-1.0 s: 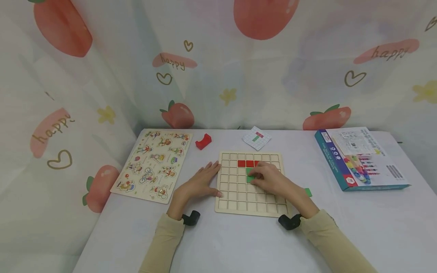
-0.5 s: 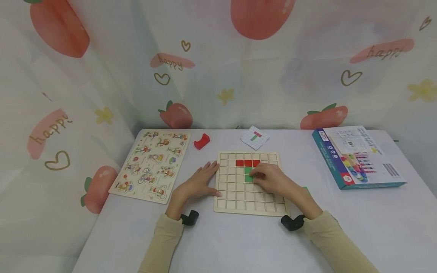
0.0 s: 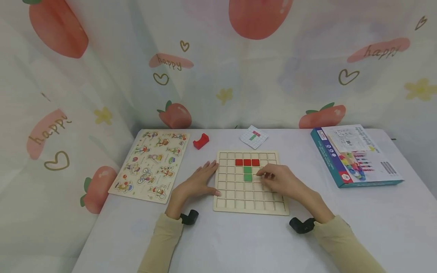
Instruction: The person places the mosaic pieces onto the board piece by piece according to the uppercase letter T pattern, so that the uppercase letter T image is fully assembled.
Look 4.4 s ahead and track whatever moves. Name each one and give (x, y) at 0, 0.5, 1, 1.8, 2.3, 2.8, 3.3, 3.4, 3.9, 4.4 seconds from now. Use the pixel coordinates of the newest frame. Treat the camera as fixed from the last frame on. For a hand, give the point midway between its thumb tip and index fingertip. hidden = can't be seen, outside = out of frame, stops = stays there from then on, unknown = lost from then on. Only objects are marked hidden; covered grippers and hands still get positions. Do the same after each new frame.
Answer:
green square mosaic tile: hidden hidden hidden (302, 189) (300, 187) (289, 185) (278, 183) (276, 184) (266, 182) (257, 183)
right hand: (267, 177) (287, 180) (303, 185) (310, 189) (307, 188) (297, 185) (286, 184) (285, 184) (274, 183) (266, 184)

